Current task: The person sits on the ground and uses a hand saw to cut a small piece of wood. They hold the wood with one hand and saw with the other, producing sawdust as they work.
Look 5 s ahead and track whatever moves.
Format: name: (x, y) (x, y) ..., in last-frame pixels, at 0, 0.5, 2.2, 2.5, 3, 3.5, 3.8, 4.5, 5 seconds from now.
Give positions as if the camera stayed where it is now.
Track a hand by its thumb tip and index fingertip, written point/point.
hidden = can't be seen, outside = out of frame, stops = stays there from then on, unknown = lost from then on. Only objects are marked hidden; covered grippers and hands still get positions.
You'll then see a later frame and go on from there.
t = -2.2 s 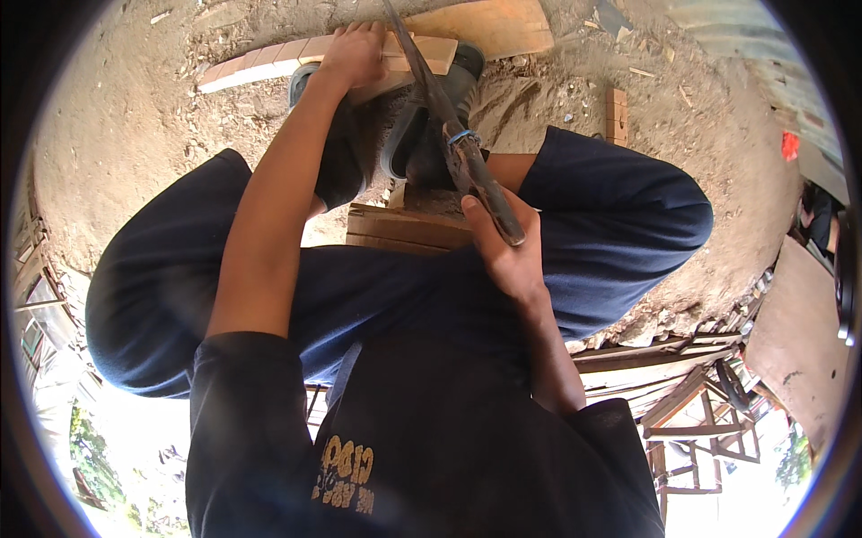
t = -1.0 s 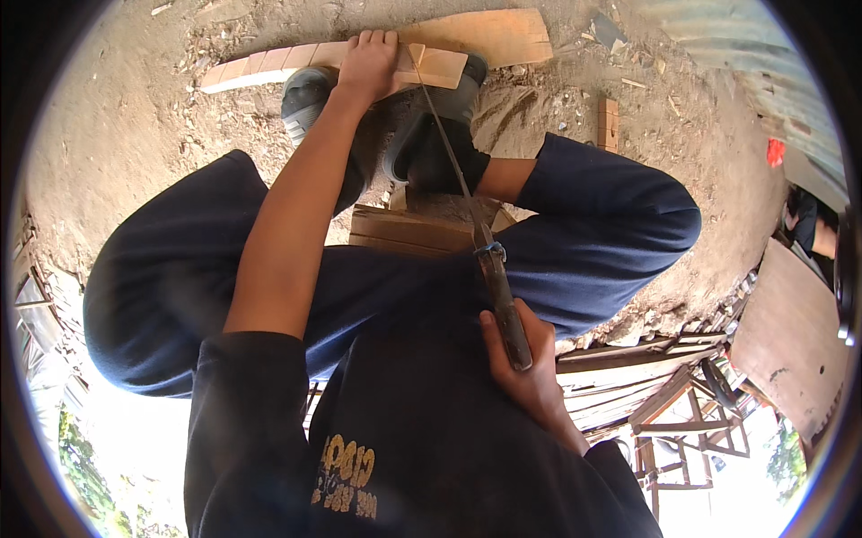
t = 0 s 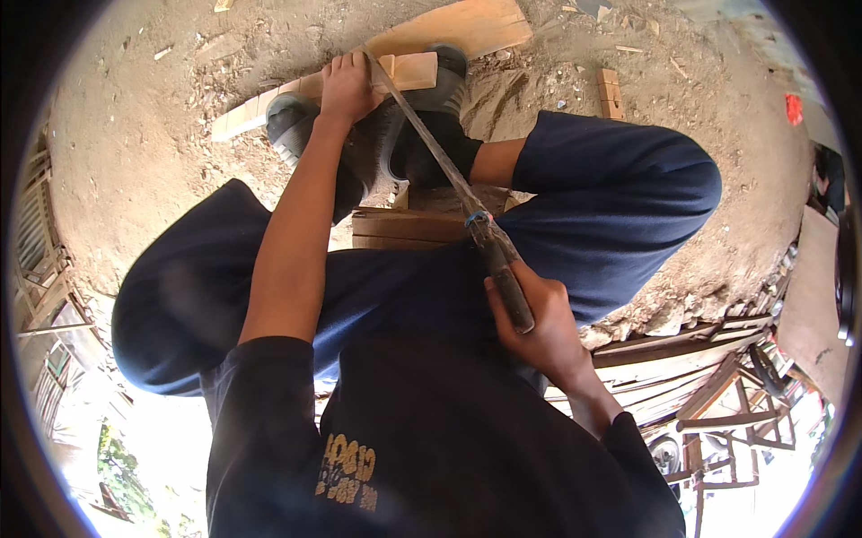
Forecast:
hand saw with dark handle: (463, 194) (475, 207) (460, 159) (457, 155) (452, 149) (453, 154) (460, 167) (476, 199) (486, 221)
left hand: (375, 88)/(361, 60) (374, 95)/(359, 61) (364, 63)/(353, 68) (361, 57)/(353, 60) (368, 75)/(355, 53) (376, 93)/(361, 60) (369, 92)/(367, 50) (365, 89)/(367, 53) (358, 86)/(360, 55)
right hand: (491, 288)/(506, 294) (507, 304)/(514, 307) (493, 258)/(507, 268) (489, 253)/(507, 264) (486, 239)/(502, 257) (490, 246)/(506, 261) unknown

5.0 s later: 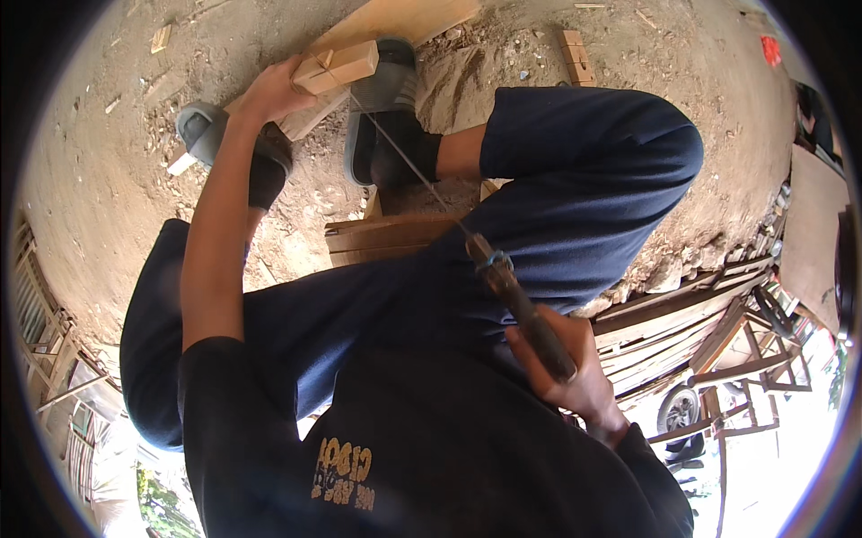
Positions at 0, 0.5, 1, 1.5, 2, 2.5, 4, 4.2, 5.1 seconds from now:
hand saw with dark handle: (458, 226) (457, 215) (427, 180) (450, 219) (437, 198) (432, 207) (439, 212) (426, 185) (419, 208)
right hand: (512, 333)/(511, 320) (496, 309)/(502, 305) (469, 285)/(475, 281) (488, 329)/(498, 330) (471, 319)/(485, 317) (467, 316)/(479, 314) (474, 314)/(477, 307) (472, 296)/(483, 303) (452, 294)/(461, 301)

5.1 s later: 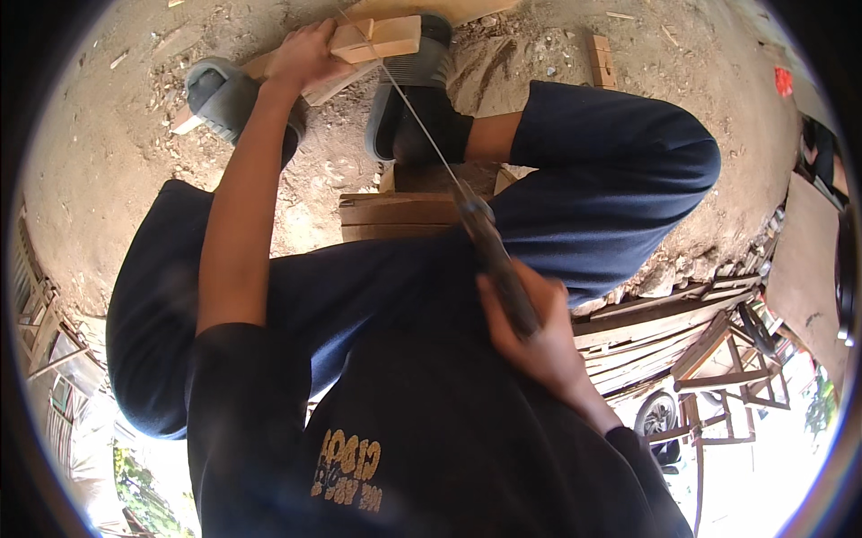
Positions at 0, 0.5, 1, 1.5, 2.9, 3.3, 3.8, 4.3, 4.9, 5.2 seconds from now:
hand saw with dark handle: (455, 183) (451, 152) (473, 199) (442, 165) (475, 202) (484, 197) (487, 171) (491, 206) (465, 152) (457, 125)
left hand: (346, 64)/(335, 23) (346, 66)/(328, 33) (353, 66)/(331, 26) (357, 65)/(328, 33) (338, 65)/(330, 29) (336, 59)/(332, 19) (341, 53)/(339, 16) (341, 61)/(335, 20) (343, 48)/(329, 10) (363, 47)/(338, 8)
right hand: (483, 274)/(491, 282) (487, 255)/(489, 253) (498, 303)/(503, 293) (467, 268)/(477, 269) (498, 292)/(501, 290) (513, 303)/(516, 294) (531, 279)/(533, 281) (527, 312)/(524, 301) (507, 256)/(523, 274) (488, 224)/(499, 241)

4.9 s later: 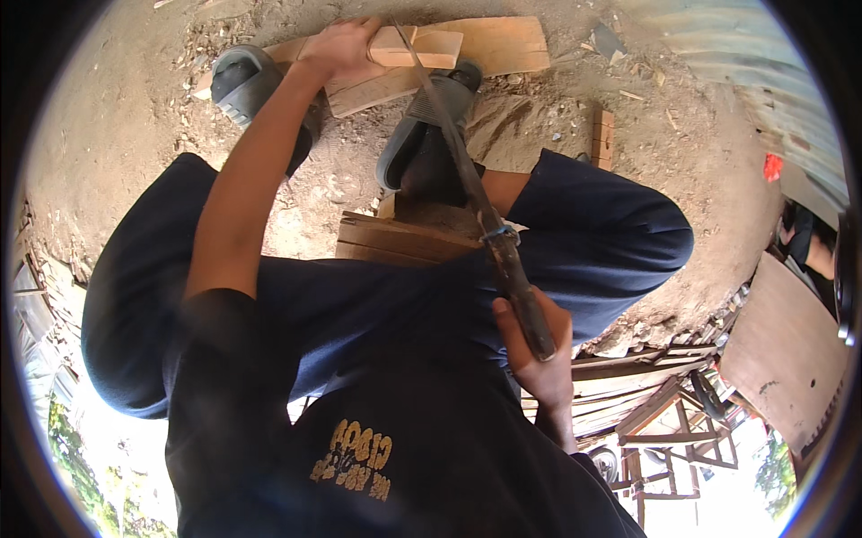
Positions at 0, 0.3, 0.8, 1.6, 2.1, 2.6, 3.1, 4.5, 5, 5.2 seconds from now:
hand saw with dark handle: (481, 202) (477, 175) (477, 179) (480, 196) (495, 195) (477, 141) (466, 135) (468, 141) (461, 104) (460, 134)
long wooden strip with saw cuts: (327, 52) (331, 50) (333, 50) (343, 36) (347, 39) (347, 38) (340, 38) stops
left hand: (381, 68)/(381, 27) (399, 74)/(387, 27) (386, 28)/(366, 27) (383, 10)/(363, 22) (376, 19)/(365, 15) (371, 22)/(360, 18) (364, 20)/(354, 16) stops
right hand: (499, 300)/(509, 318) (486, 269)/(491, 285) (489, 271)/(496, 286) (490, 299)/(496, 313) (509, 288)/(509, 295) (485, 236)/(488, 243) (479, 229)/(482, 230) (473, 207)/(474, 208) (465, 180)/(466, 183) (467, 204)/(466, 200)

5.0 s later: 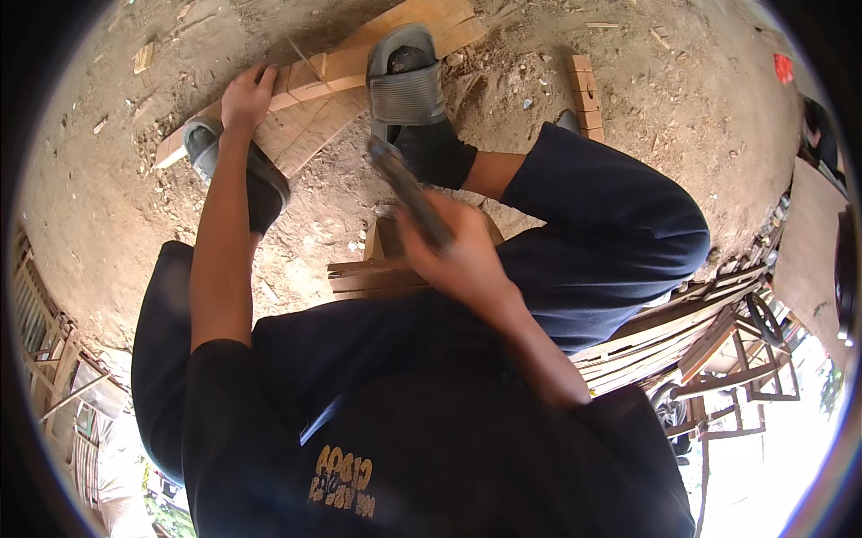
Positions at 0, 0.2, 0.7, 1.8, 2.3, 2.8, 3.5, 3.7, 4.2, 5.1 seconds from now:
hand saw with dark handle: (376, 145) (385, 182) (387, 166) (447, 241) (412, 188) (446, 239) (452, 252) (422, 203) (451, 236) (403, 187)
right hand: (406, 229)/(411, 228) (412, 256)/(414, 248) (414, 244)/(419, 245) (477, 329)/(481, 333) (460, 296)/(469, 306) (476, 327)/(473, 318) (473, 327)/(480, 335) (465, 298)/(472, 306) (479, 317)/(484, 318) (449, 292)/(455, 297)

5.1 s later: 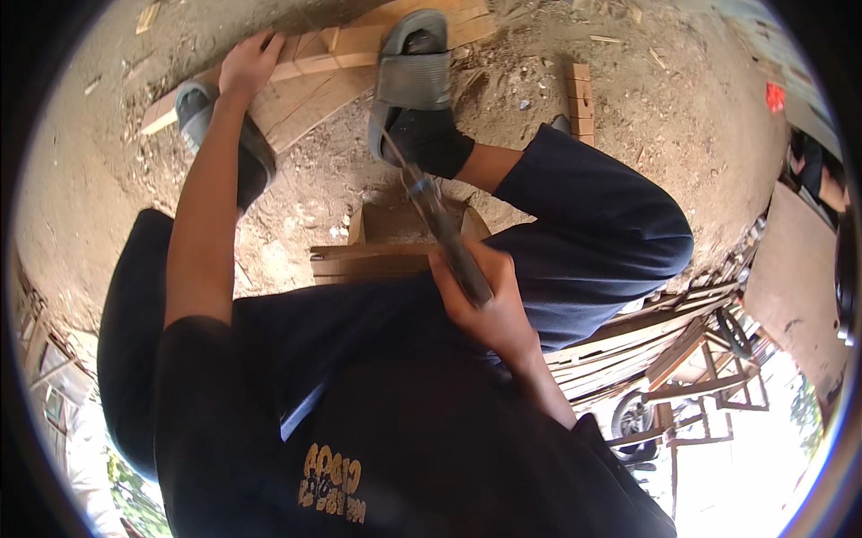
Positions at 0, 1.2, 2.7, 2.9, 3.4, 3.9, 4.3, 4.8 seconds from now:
hand saw with dark handle: (405, 167) (433, 232) (410, 158) (435, 221) (409, 147) (434, 215) (423, 206) (406, 141)
left hand: (278, 41)/(267, 33) (261, 42)/(253, 35) (259, 36)/(253, 29) (259, 40)/(254, 33) (262, 35)/(257, 29) (255, 40)/(251, 35) stops
right hand: (444, 278)/(449, 283) (457, 324)/(463, 325) (433, 280)/(437, 269) (460, 322)/(464, 314) (429, 272)/(435, 262) (456, 305)/(458, 295) (441, 305)/(446, 297) (426, 245)/(430, 241)

